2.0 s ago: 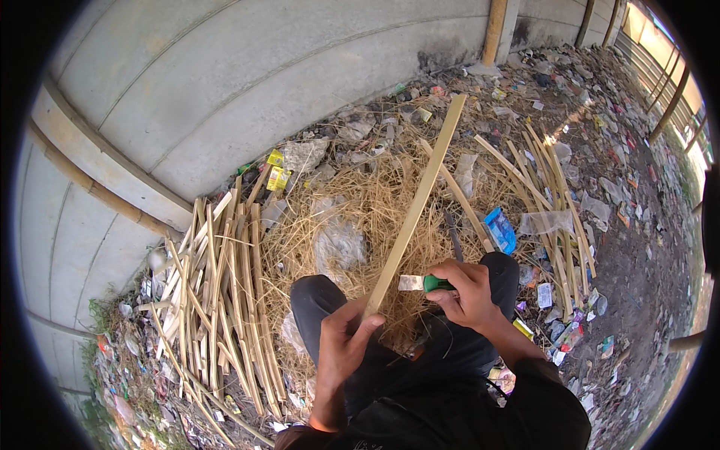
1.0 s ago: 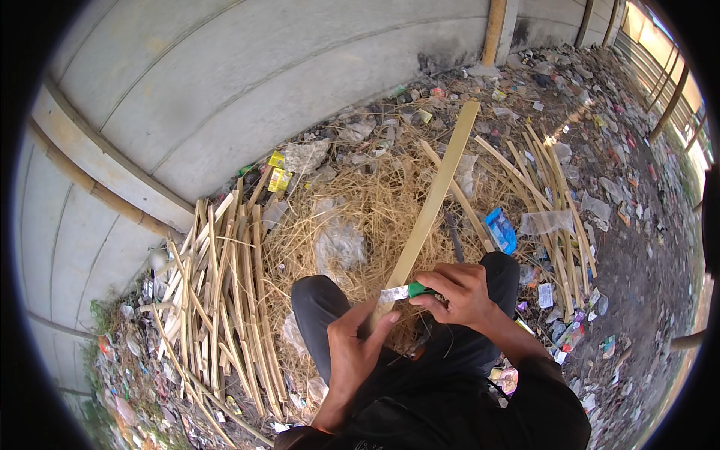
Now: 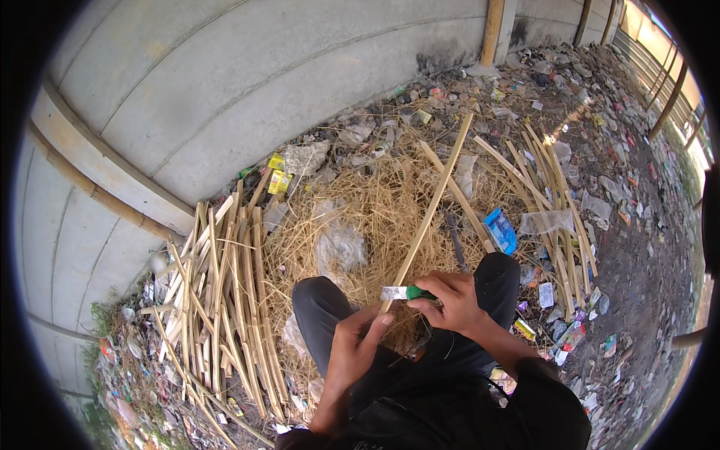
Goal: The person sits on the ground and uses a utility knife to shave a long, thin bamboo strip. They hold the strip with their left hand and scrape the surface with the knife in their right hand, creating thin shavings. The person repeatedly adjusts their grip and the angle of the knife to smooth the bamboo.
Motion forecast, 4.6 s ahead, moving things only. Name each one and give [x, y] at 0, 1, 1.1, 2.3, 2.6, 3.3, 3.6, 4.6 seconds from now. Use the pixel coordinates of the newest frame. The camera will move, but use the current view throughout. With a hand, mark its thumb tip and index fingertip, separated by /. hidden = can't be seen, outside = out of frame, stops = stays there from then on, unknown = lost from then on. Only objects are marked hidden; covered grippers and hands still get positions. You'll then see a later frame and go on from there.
long thin bamboo strip: [409, 259] [409, 274] [407, 276] [407, 255] [406, 274] [404, 256] [405, 255] [379, 247]
green utility knife: [413, 292] [467, 197] [471, 189] [422, 269] [463, 199] [403, 297] [407, 293] [404, 253]
left hand: [388, 317]/[390, 311] [383, 335]/[379, 324] [382, 338]/[379, 327] [394, 318]/[384, 303] [389, 336]/[380, 325] [400, 313]/[381, 299] [400, 313]/[381, 296] [370, 317]/[358, 305]
right hand: [405, 303]/[415, 284] [458, 205]/[465, 196] [466, 194]/[471, 188] [412, 281]/[422, 265] [459, 204]/[465, 196] [397, 307]/[405, 289] [398, 303]/[406, 285] [398, 262]/[407, 244]

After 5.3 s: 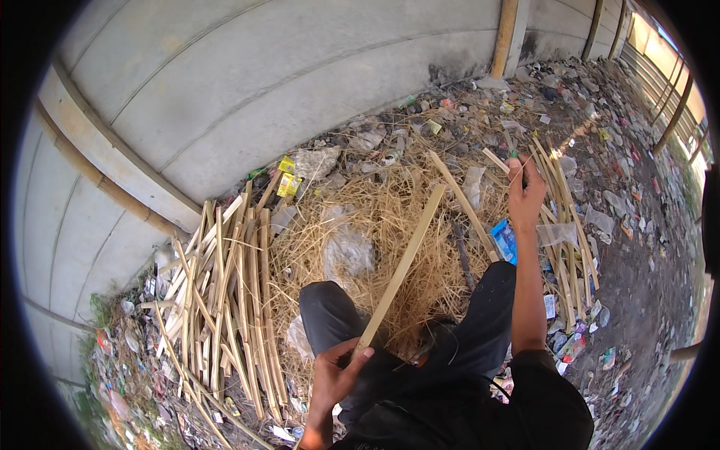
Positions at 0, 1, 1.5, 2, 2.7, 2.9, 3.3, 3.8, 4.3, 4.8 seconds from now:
long thin bamboo strip: [394, 287] [438, 276] [430, 283] [392, 291] [321, 191] [390, 168] [462, 157] [449, 165] [456, 171] [456, 172]
green utility knife: [514, 157] [498, 238] [509, 235] [498, 234] [448, 289] [456, 270] [470, 241] [481, 235] [486, 245] [485, 247]
left hand: [370, 349]/[367, 342] [405, 324]/[409, 303] [407, 332]/[397, 301] [380, 313]/[373, 291] [377, 248]/[377, 229] [390, 199]/[378, 171] [439, 315]/[442, 304] [427, 326]/[435, 323] [422, 331]/[435, 331] [399, 334]/[432, 333]
right hand: [508, 161]/[507, 163] [465, 244]/[456, 221] [478, 243]/[464, 214] [470, 241]/[463, 223] [425, 300]/[416, 299] [431, 272]/[418, 270] [441, 236]/[426, 228] [455, 232]/[438, 215] [454, 241]/[437, 221] [451, 246]/[436, 220]

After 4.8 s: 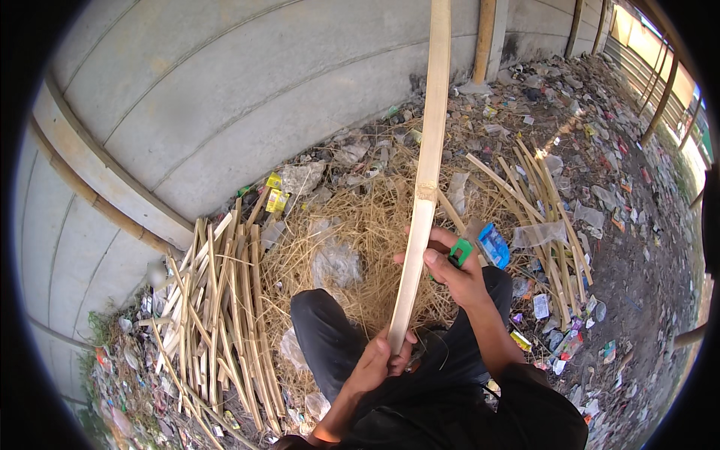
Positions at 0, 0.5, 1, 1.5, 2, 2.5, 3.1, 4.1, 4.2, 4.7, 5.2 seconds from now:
long thin bamboo strip: [428, 180] [429, 172] [418, 153] [426, 157] [433, 175] [434, 188] [426, 191] [315, 224] [308, 240] [242, 257] [205, 194]
green utility knife: [460, 251] [456, 245] [414, 312] [415, 306] [439, 265] [453, 228] [444, 234] [495, 317] stops
left hand: [380, 340]/[415, 338] [386, 328]/[407, 338] [424, 336]/[401, 319] [413, 322]/[395, 310] [408, 328]/[396, 322] [402, 342]/[393, 335] [385, 339]/[386, 346] [295, 334]/[279, 319] [279, 336]/[265, 318] [192, 291]/[184, 275] [77, 68]/[81, 44]
right hand: [425, 252]/[410, 227] [423, 246]/[417, 221] [408, 325]/[415, 302] [412, 318]/[419, 296] [430, 275]/[443, 256] [443, 236]/[455, 219] [432, 243]/[440, 232] [457, 297]/[467, 285] [455, 297]/[467, 283] [449, 292]/[463, 284] [458, 279]/[484, 266]

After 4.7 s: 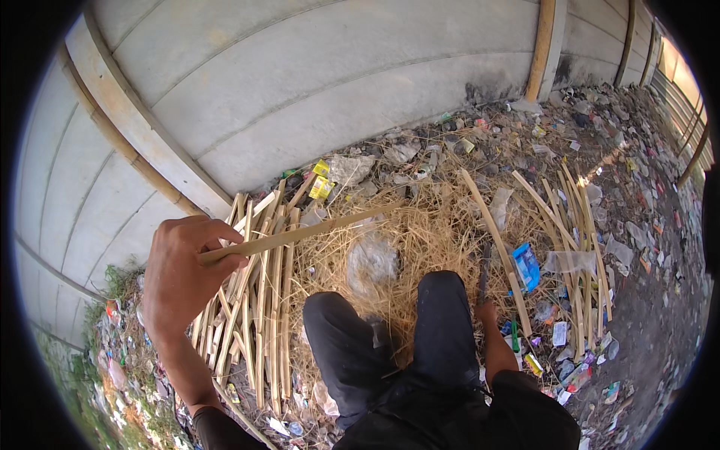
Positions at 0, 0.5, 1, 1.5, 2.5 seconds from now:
long thin bamboo strip: [295, 235] [270, 166] [303, 171] [295, 158] [327, 147]
large dark-bladed knife: [484, 277] [494, 277] [516, 262] [518, 267] [363, 166]
left hand: [235, 261]/[230, 244] [150, 13]/outside outside outside outside
right hand: [474, 305]/[488, 299] [485, 292]/[512, 284] [529, 269]/[541, 259] [514, 276]/[524, 266] [385, 184]/[367, 211]

